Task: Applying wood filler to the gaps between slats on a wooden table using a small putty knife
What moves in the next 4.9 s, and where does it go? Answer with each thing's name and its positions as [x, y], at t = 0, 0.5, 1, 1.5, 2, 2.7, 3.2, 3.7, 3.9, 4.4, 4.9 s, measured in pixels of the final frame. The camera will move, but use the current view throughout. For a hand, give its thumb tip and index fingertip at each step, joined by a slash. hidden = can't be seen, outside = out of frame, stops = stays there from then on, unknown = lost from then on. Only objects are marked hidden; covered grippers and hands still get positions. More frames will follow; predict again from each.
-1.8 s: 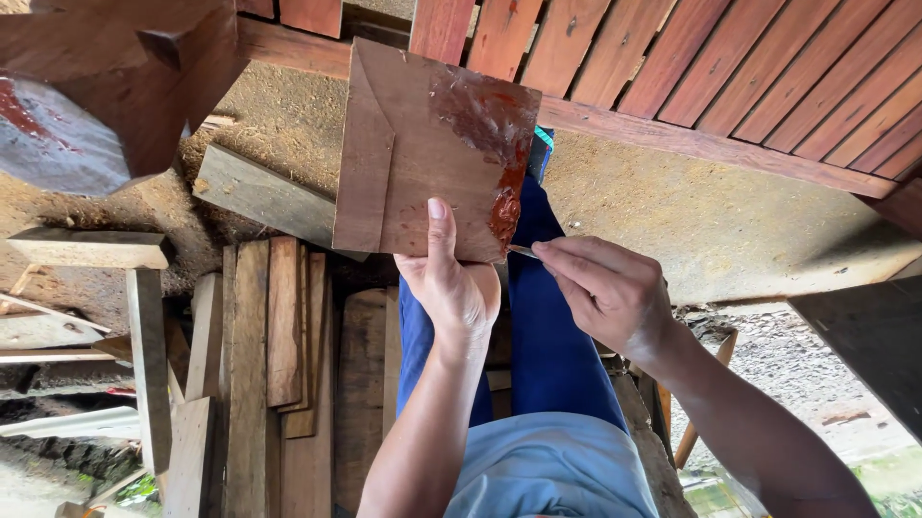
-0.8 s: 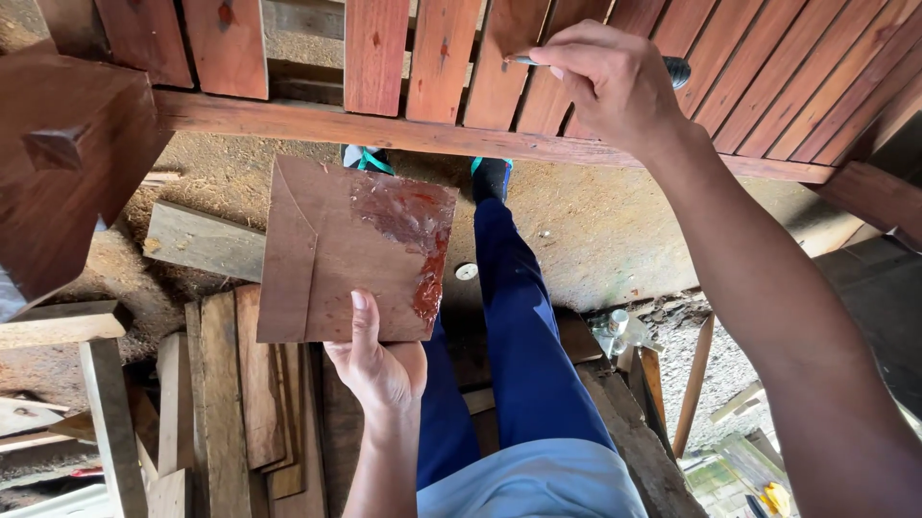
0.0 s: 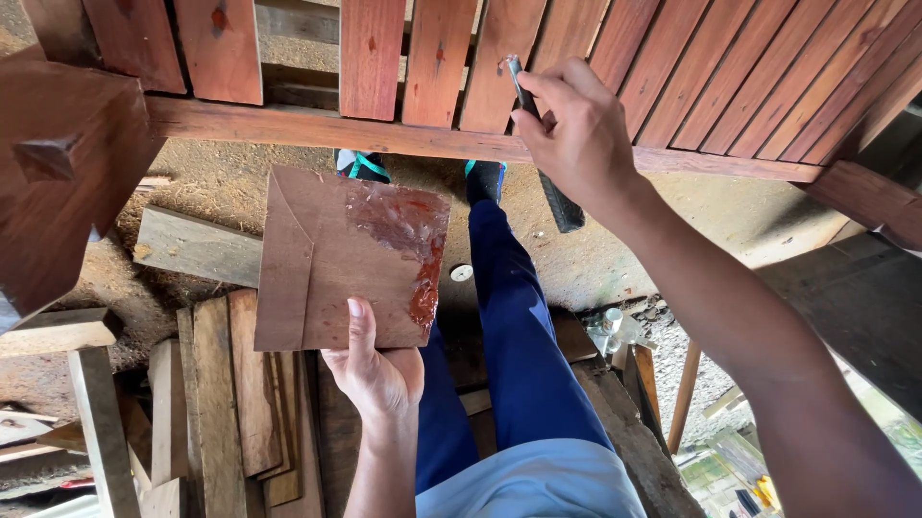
square wooden palette with red filler: [350, 263] [344, 260] [352, 241] [358, 207] [437, 207] [470, 218] [449, 217] [406, 233] [405, 230] [389, 238] [386, 236]
small black-handled putty knife: [529, 105] [518, 107] [543, 104] [551, 162] [532, 306] [583, 301] [557, 307] [597, 81] [595, 80] [597, 76] [579, 119]
left hand: [354, 306]/[318, 279] [348, 304]/[313, 275] [356, 284]/[321, 257] [367, 257]/[327, 234] [448, 251]/[409, 235] [470, 252]/[431, 237] [454, 257]/[418, 243] [421, 278]/[373, 255] [418, 277]/[372, 253] [406, 283]/[354, 259] [401, 283]/[350, 259]
right hand: [521, 108]/[525, 76] [504, 121]/[510, 89] [537, 109]/[537, 80] [545, 180]/[538, 150] [541, 320]/[531, 306] [598, 308]/[586, 303] [580, 295]/[563, 294] [613, 79]/[596, 70] [611, 78]/[592, 69] [599, 87]/[599, 80] [568, 127]/[573, 100]

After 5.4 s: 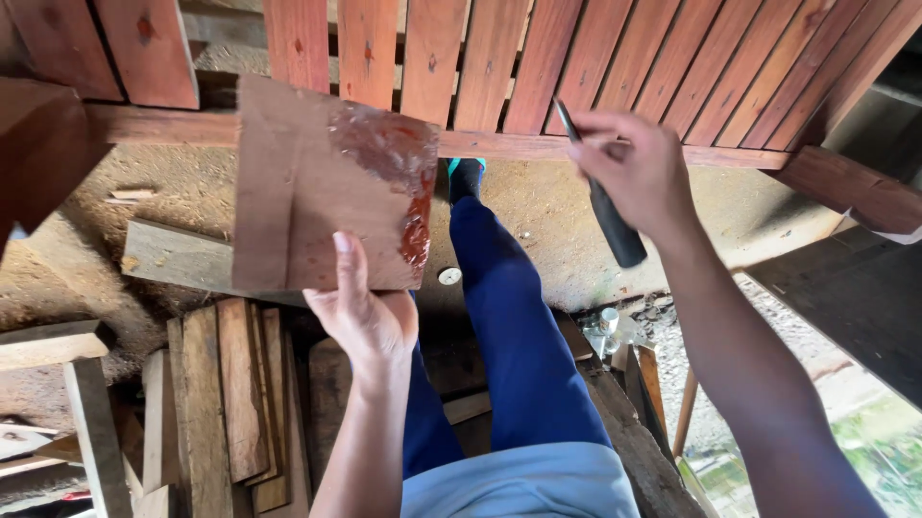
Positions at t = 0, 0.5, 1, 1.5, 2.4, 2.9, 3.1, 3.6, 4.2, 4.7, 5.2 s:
square wooden palette with red filler: [333, 190] [458, 170] [467, 174] [473, 172] [418, 186] [404, 193] [402, 193] [403, 190] [463, 163] [497, 159] [506, 154]
small black-handled putty knife: [575, 135] [559, 259] [571, 255] [576, 246] [575, 70] [570, 72] [579, 96] [564, 111] [569, 233] [592, 236] [606, 225]
left hand: [345, 240]/[308, 216] [467, 213]/[434, 199] [459, 204]/[438, 196] [476, 201]/[448, 195] [433, 228]/[391, 213] [420, 236]/[380, 220] [418, 237]/[377, 221] [419, 234]/[380, 217] [466, 195]/[434, 187] [495, 187]/[468, 182] [512, 181]/[477, 178]
right hand: [569, 155]/[570, 121] [568, 275]/[558, 260] [581, 268]/[576, 265] [596, 251]/[577, 247] [587, 72]/[574, 64] [583, 75]/[576, 75] [572, 99]/[574, 81] [556, 119]/[557, 93] [579, 248]/[571, 233] [598, 247]/[598, 244] [623, 231]/[608, 225]

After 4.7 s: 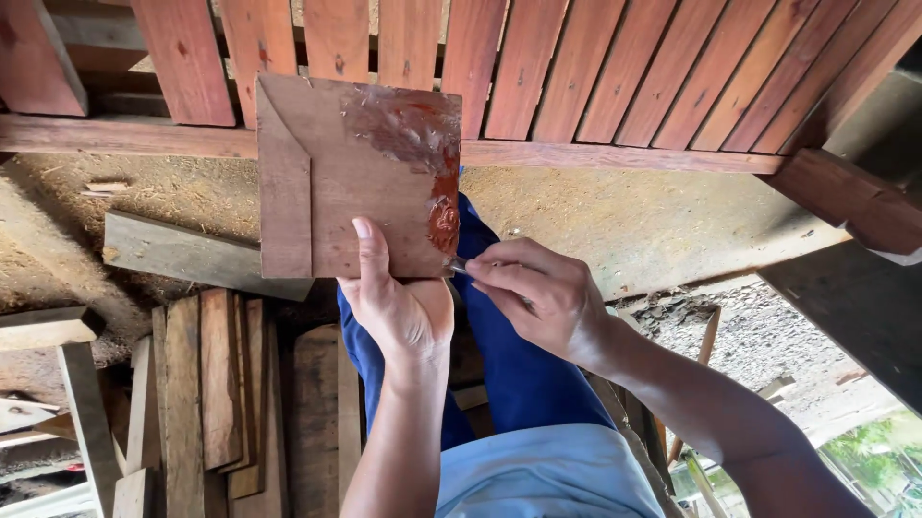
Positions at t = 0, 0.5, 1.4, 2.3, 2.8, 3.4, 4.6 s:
square wooden palette with red filler: [359, 180] [358, 176] [336, 180] [324, 185] [329, 185] [344, 173] [430, 122]
small black-handled putty knife: [467, 268] [485, 255] [543, 83] [536, 113] [548, 107] [543, 110] [554, 230]
left hand: [349, 213]/[332, 203] [358, 209]/[332, 201] [348, 227]/[301, 204] [334, 232]/[291, 213] [339, 231]/[303, 209] [351, 222]/[313, 199] [428, 160]/[389, 149]
right hand: [475, 279]/[472, 277] [506, 262]/[485, 255] [564, 88]/[540, 75] [526, 121]/[532, 87] [538, 114]/[539, 88] [534, 117]/[536, 86] [564, 235]/[551, 225]

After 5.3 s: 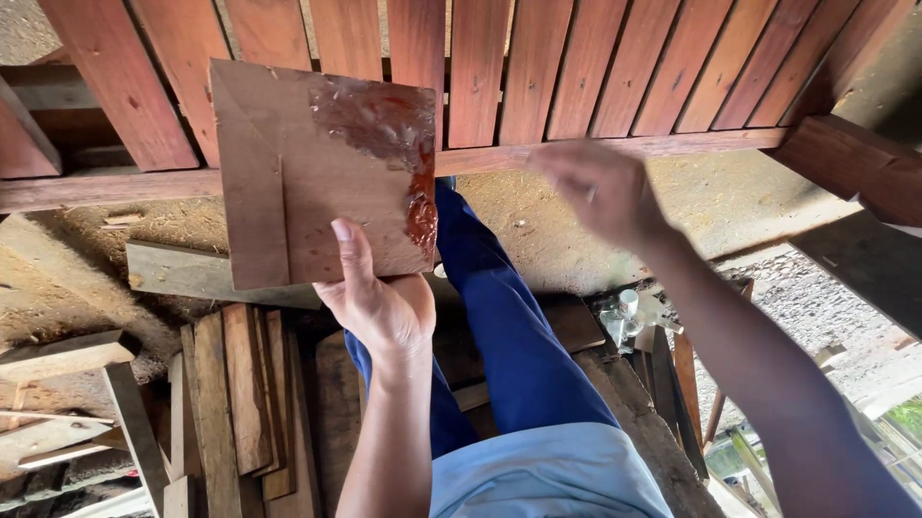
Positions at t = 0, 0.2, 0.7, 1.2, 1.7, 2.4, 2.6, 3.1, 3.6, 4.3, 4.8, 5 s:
square wooden palette with red filler: [327, 176] [324, 182] [319, 184] [314, 189] [314, 187] [404, 162] [399, 168] [322, 165] [325, 167] [325, 166] [309, 139] [300, 145]
small black-handled putty knife: [545, 164] [564, 92] [548, 88] [561, 94] [541, 121] [532, 272] [504, 270] [556, 79] [545, 81] [546, 117] [576, 105] [555, 81]
left hand: [334, 218]/[296, 204] [341, 234]/[293, 209] [337, 235]/[292, 213] [331, 240]/[294, 217] [331, 236]/[290, 216] [401, 195]/[384, 182] [392, 202]/[393, 184] [327, 224]/[299, 186] [332, 222]/[300, 188] [328, 222]/[292, 189] [321, 202]/[282, 165] [316, 204]/[279, 172]
right hand: [552, 178]/[530, 169] [580, 95]/[561, 87] [569, 88]/[547, 79] [563, 109]/[561, 86] [531, 133]/[536, 103] [529, 283]/[528, 259] [519, 280]/[511, 274] [584, 68]/[559, 76] [585, 73]/[549, 73] [531, 127]/[540, 96] [577, 112]/[573, 99] [574, 77]/[560, 77]

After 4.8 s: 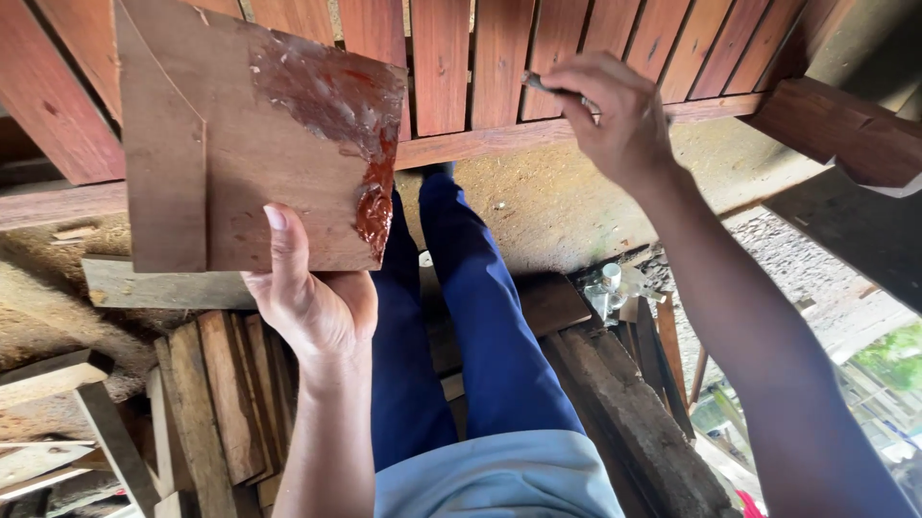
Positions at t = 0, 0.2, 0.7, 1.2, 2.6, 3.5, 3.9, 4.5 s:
square wooden palette with red filler: [256, 147] [246, 153] [280, 187] [308, 198] [478, 145] [457, 146] [431, 154] [408, 161]
small black-handled putty knife: [550, 86] [526, 61] [516, 65] [540, 102] [583, 229] [604, 68] [594, 65] [590, 85]
left hand: [276, 218]/[229, 177] [272, 220]/[226, 185] [305, 249]/[269, 218] [334, 259]/[289, 231] [485, 190]/[446, 179] [478, 205]/[433, 181] [455, 213]/[405, 192] [433, 220]/[384, 197]
right hand: [552, 95]/[547, 81] [547, 56]/[532, 57] [534, 59]/[517, 61] [538, 104]/[531, 83] [594, 237]/[586, 231] [620, 75]/[605, 60] [615, 70]/[595, 59] [583, 96]/[590, 66]

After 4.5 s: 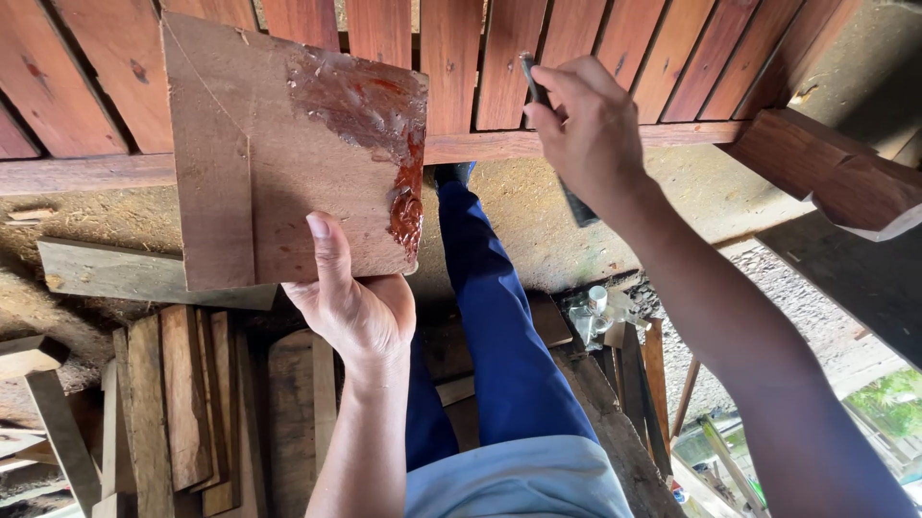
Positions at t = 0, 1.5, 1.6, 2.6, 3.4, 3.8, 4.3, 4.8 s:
square wooden palette with red filler: [295, 155] [293, 177] [291, 176] [305, 165] [297, 220] [310, 220] [344, 197] [326, 199]
small black-handled putty knife: [539, 92] [538, 76] [533, 92] [545, 59] [529, 66] [528, 109] [560, 115] [521, 71]
left hand: [318, 225]/[272, 195] [318, 239]/[277, 214] [315, 239]/[274, 213] [335, 212]/[295, 195] [331, 259]/[290, 243] [342, 264]/[302, 247] [370, 243]/[332, 219] [354, 231]/[320, 212]
right hand: [532, 104]/[539, 72] [543, 84]/[535, 66] [531, 99]/[529, 71] [557, 59]/[545, 59] [529, 66]/[531, 64] [521, 122]/[516, 90] [559, 123]/[550, 100] [539, 53]/[523, 71]

